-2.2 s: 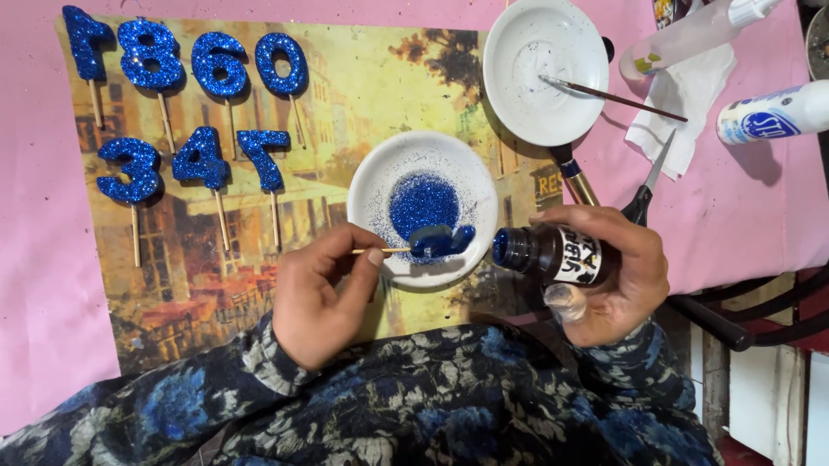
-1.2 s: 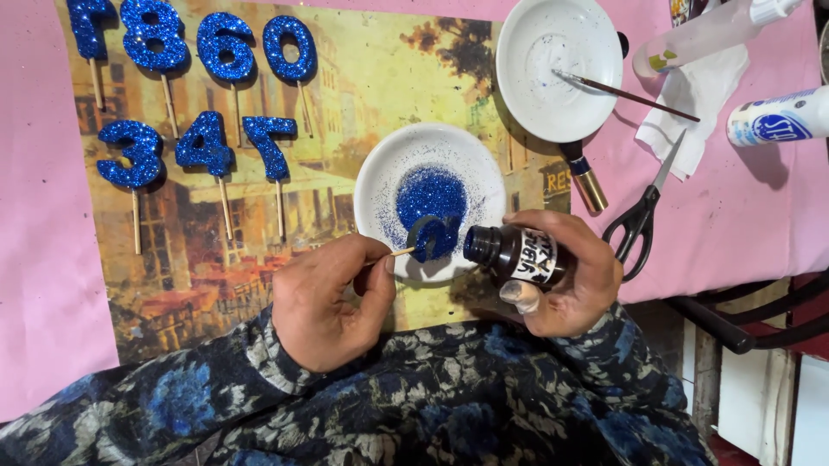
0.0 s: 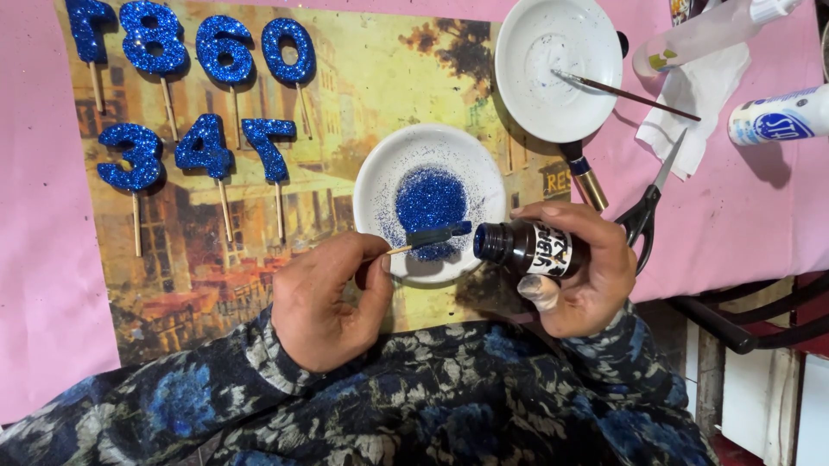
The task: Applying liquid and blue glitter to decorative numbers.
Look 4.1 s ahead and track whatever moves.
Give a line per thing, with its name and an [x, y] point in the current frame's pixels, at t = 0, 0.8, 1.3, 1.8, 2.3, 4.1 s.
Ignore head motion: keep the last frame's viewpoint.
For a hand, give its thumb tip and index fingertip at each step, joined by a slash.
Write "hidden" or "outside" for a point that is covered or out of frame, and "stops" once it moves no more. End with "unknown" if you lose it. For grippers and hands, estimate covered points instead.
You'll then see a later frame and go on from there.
brown glitter bottle with white label: [531, 249] [519, 258] [545, 261] [520, 261] [517, 255] [536, 259]
left hand: [387, 260]/[393, 257] [383, 253]/[393, 251] [391, 268]/[394, 265] [382, 259]/[383, 260] [382, 260]/[380, 264] [375, 232]/[382, 237]
right hand: [523, 282]/[546, 210] [505, 282]/[513, 225] [547, 287]/[630, 239] [516, 318]/[525, 236] [514, 300]/[525, 228] [535, 290]/[552, 231]

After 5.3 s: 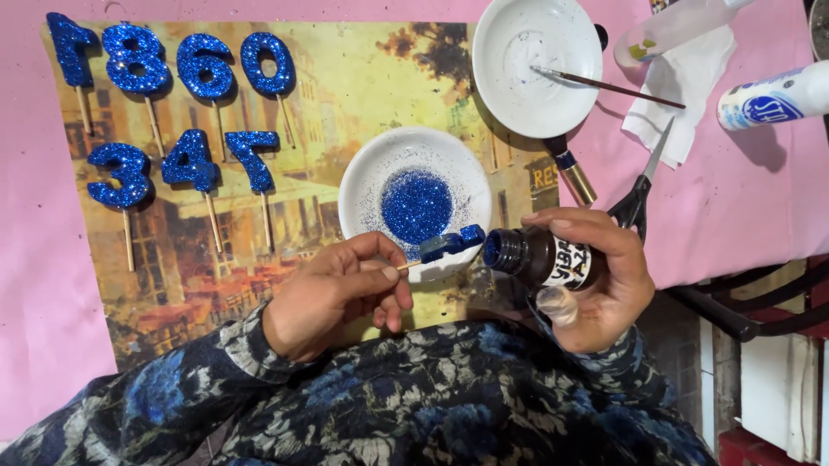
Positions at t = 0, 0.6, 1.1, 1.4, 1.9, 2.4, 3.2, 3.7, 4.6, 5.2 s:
blue glitter number 5 candle on a stick: [448, 243] [438, 242] [437, 234] [439, 232] [437, 232] [438, 230] [437, 226] [439, 244] [439, 233] [439, 230]
brown glitter bottle with white label: [547, 259] [538, 269] [515, 252] [564, 278] [509, 239] [520, 245] [546, 250] [548, 280] [548, 227] [542, 203]
left hand: [398, 276]/[404, 270] [399, 279]/[388, 275] [396, 274]/[387, 269] [397, 274]/[387, 271] [396, 277]/[384, 274] [393, 275]/[383, 274] [394, 275]/[382, 276] [391, 273]/[383, 270] [393, 271]/[385, 268] [392, 271]/[382, 263]
right hand: [550, 291]/[562, 231] [538, 339]/[568, 242] [521, 295]/[542, 232] [528, 311]/[549, 235] [513, 283]/[517, 219] [524, 284]/[538, 219] [539, 305]/[565, 221] [535, 348]/[608, 267] [549, 238]/[549, 202] [562, 226]/[603, 208]

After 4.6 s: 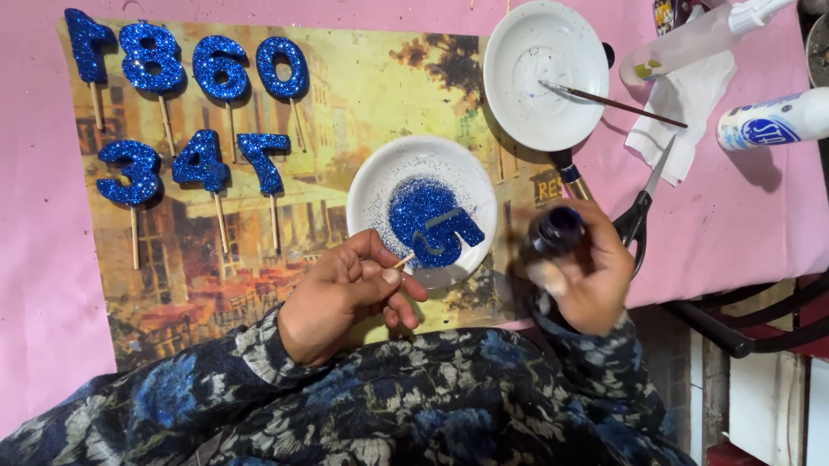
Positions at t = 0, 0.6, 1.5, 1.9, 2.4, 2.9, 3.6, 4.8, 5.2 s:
blue glitter number 5 candle on a stick: [446, 239] [446, 236] [445, 237] [446, 236] [436, 217] [436, 225] [442, 233] stops
brown glitter bottle with white label: [554, 236] [549, 212] [549, 212] [549, 212] [549, 212] [556, 215] [555, 259] [529, 256] [543, 253]
left hand: [400, 276]/[392, 272] [398, 275]/[388, 268] [399, 272]/[388, 269] [400, 273]/[390, 269] [390, 265]/[382, 262] [397, 270]/[397, 265] [408, 289]/[405, 287] stops
right hand: [555, 246]/[555, 212] [568, 235]/[610, 218] [454, 270]/[473, 241] [456, 272]/[475, 246] [506, 286]/[526, 253] [526, 219]/[559, 182] [553, 298]/[630, 235] [533, 301]/[567, 226] [552, 301]/[571, 216]

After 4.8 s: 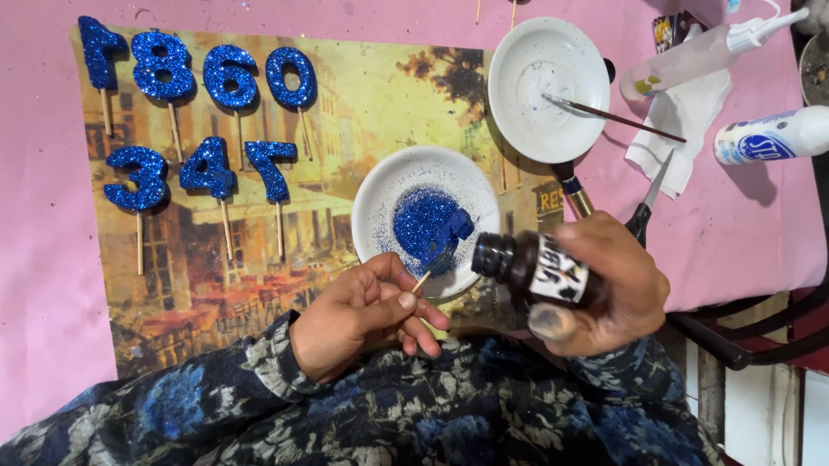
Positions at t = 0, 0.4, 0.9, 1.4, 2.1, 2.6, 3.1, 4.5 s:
brown glitter bottle with white label: [541, 268] [553, 265] [577, 285] [527, 267] [555, 262] [580, 262] [616, 269] [582, 315]
left hand: [417, 300]/[411, 297] [414, 294]/[409, 294] [411, 294]/[405, 293] [411, 294]/[404, 294] [409, 291]/[402, 289] [411, 291]/[403, 286] [407, 289]/[402, 285] [403, 271]/[401, 272]
right hand: [541, 310]/[575, 238] [558, 310]/[580, 227] [571, 334]/[612, 251] [514, 287]/[547, 232] [578, 301]/[571, 233] [595, 300]/[593, 233] [609, 278]/[670, 219] [579, 328]/[583, 281]

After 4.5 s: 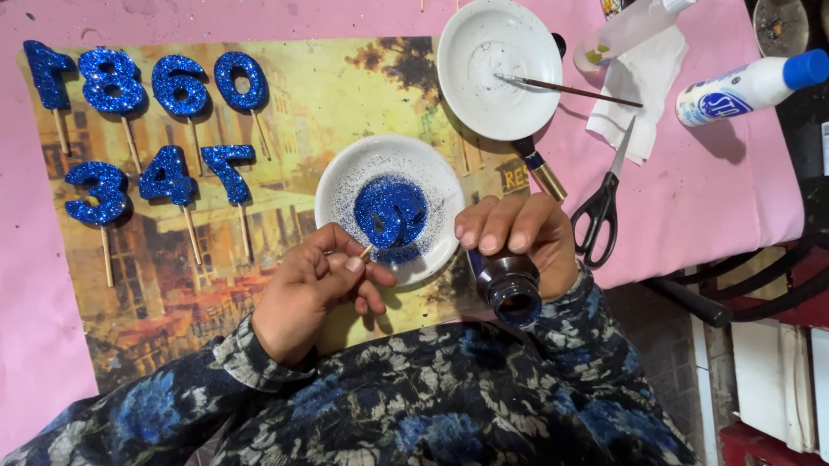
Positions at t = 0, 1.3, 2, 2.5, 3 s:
blue glitter number 5 candle on a stick: [391, 221] [408, 245] stops
brown glitter bottle with white label: [503, 274] [521, 213] [484, 223] [491, 217] [486, 215]
left hand: [359, 261]/[357, 262] [370, 274]/[375, 280] stops
right hand: [524, 295]/[519, 247] [521, 264]/[589, 152] [514, 268]/[518, 178] [513, 252]/[518, 169] [482, 252]/[512, 163]

